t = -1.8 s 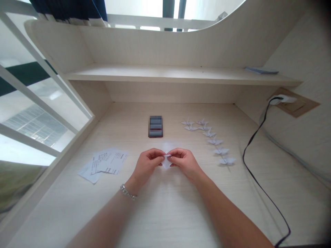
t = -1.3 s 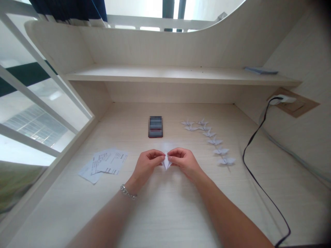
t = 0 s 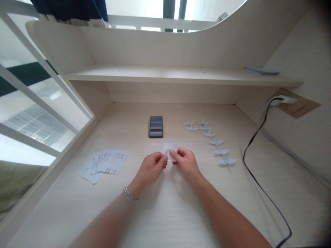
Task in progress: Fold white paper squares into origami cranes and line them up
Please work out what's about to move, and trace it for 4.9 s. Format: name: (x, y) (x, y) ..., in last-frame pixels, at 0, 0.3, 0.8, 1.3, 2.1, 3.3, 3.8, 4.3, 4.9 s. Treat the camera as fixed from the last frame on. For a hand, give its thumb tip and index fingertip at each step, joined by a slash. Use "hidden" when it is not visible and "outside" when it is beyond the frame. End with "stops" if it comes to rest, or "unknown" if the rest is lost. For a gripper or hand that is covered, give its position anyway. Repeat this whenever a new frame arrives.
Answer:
partly folded white paper crane: (171, 156) (173, 153) (167, 156) (166, 155) (166, 154) (166, 153) (165, 156) (165, 161) (164, 161)
left hand: (167, 158)/(167, 165) (165, 155)/(167, 159) (162, 155)/(163, 157) (164, 155)/(164, 155) (165, 155)/(164, 152) (163, 155)/(163, 152) (164, 157)/(162, 155) (166, 161)/(169, 155) (166, 159)/(167, 155)
right hand: (171, 151)/(170, 156) (175, 148)/(174, 152) (171, 154)/(170, 156) (169, 155)/(168, 154) (169, 156)/(167, 152) (172, 151)/(170, 148) (170, 155)/(168, 152) (171, 155)/(168, 155) (169, 158)/(167, 156)

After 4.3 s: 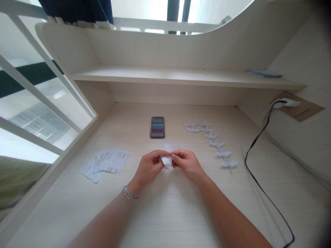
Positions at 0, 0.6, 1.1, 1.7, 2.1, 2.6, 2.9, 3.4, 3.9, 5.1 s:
partly folded white paper crane: (167, 162) (165, 162) (166, 158) (164, 155) (165, 158) stops
left hand: (168, 162)/(171, 155) (168, 160)/(169, 156) (167, 156)/(169, 156) (165, 156)/(164, 152) (166, 159)/(166, 151) (165, 157)/(166, 152) (168, 157)/(168, 154) (169, 159)/(170, 154) (170, 158)/(171, 151) (171, 161)/(170, 154)

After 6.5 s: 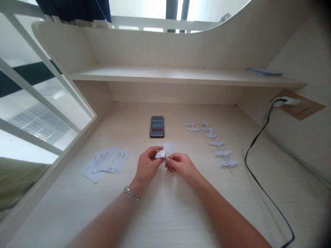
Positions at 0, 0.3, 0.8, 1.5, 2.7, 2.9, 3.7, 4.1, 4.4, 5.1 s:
partly folded white paper crane: (162, 155) (159, 153) (160, 154) (163, 155) (170, 157) (169, 157) (168, 158) (168, 159) stops
left hand: (165, 158)/(163, 149) (164, 154)/(161, 147) (165, 155)/(162, 148) (165, 156)/(164, 148) (163, 153)/(167, 151) (165, 154)/(167, 152) (167, 156)/(167, 155) (167, 156)/(167, 156) stops
right hand: (165, 159)/(166, 164) (165, 163)/(166, 167) (164, 162)/(166, 166) (169, 157)/(170, 159) (172, 153)/(169, 154) (171, 154)/(169, 155) (171, 155)/(166, 154) (169, 156)/(165, 155) (169, 155)/(165, 156) (169, 156)/(164, 158)

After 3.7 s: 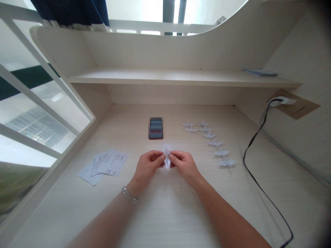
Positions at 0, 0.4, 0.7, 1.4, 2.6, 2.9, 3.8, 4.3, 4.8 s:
partly folded white paper crane: (167, 159) (166, 160) (166, 160) (166, 162) (167, 166) (168, 169) (168, 169) (167, 159) (168, 159)
left hand: (165, 157)/(166, 156) (166, 157)/(166, 157) (166, 158)/(166, 158) (167, 158)/(166, 159) (169, 162)/(169, 166) (171, 165)/(170, 168) (171, 167)/(170, 170) (166, 158)/(168, 158) (167, 160)/(166, 154)
right hand: (169, 156)/(164, 155) (168, 157)/(163, 156) (168, 156)/(163, 157) (168, 157)/(163, 159) (167, 162)/(166, 160) (167, 160)/(167, 162) (169, 157)/(168, 160) (168, 158)/(166, 157) (169, 157)/(168, 157)

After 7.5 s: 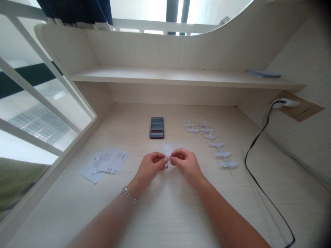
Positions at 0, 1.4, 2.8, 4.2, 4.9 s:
left hand: (168, 159)/(167, 158) (167, 160)/(169, 156) (163, 154)/(164, 152) (166, 159)/(162, 155) (166, 159)/(164, 155)

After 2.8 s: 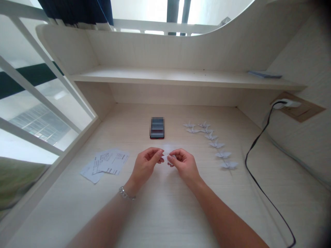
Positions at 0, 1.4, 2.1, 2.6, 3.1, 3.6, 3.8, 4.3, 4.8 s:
left hand: (163, 154)/(164, 153) (166, 160)/(162, 155) (167, 159)/(164, 156) (166, 159)/(161, 153) (167, 159)/(168, 162) (168, 160)/(168, 163) (168, 159)/(168, 161) (166, 156)/(165, 157) (165, 155)/(165, 159)

